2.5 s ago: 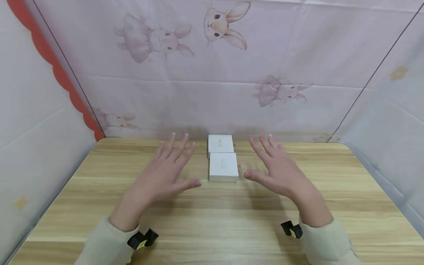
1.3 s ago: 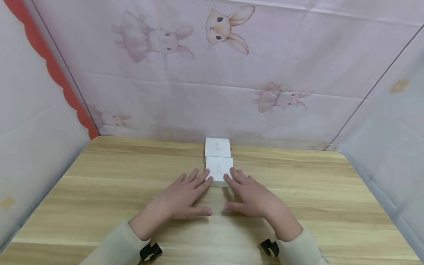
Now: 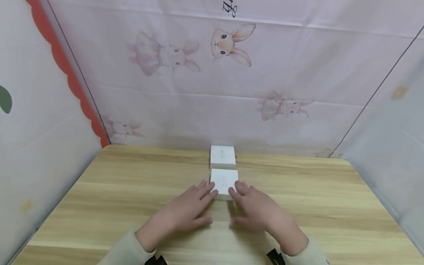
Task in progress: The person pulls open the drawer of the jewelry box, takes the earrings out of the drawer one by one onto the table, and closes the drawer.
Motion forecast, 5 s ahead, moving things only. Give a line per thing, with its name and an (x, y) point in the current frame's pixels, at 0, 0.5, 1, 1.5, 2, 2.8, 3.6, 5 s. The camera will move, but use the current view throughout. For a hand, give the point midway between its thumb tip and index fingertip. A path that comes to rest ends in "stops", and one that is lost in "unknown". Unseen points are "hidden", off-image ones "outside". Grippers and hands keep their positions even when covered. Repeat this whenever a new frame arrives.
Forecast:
white jewelry box: (224, 183) (221, 191) (219, 198) (218, 207) (216, 212) hidden (217, 212) hidden
left hand: (212, 204) (210, 211) (208, 218) (206, 229) (205, 235) unknown
right hand: (227, 203) (225, 210) (224, 218) (226, 228) (225, 230) (234, 204) (231, 215) (233, 216)

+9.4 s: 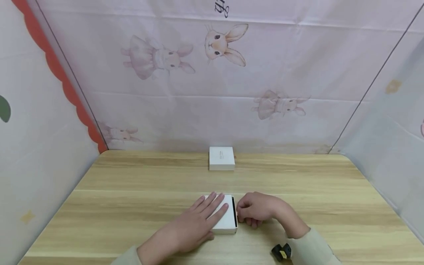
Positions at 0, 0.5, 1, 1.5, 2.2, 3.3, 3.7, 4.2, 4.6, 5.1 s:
right hand: (238, 217) (239, 218) (239, 217) (239, 217) (241, 218) (243, 218) stops

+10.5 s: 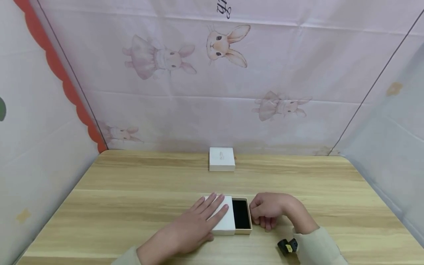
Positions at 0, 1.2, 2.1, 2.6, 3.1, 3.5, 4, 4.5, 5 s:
right hand: (253, 219) (254, 219) (257, 218) (258, 218) (259, 218) (260, 218) (260, 218) (254, 199) (236, 206)

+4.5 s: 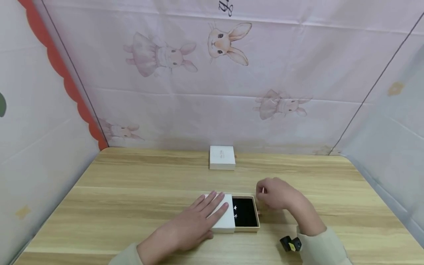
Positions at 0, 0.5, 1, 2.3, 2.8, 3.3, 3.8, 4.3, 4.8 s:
small silver star earring: (235, 208) (235, 208) (235, 208) (236, 207) (237, 208) (244, 203) (254, 200) (258, 200) (261, 201)
right hand: (255, 198) (236, 204) (233, 206) (236, 209) (235, 208) (243, 202) (254, 200) (258, 200) (262, 200)

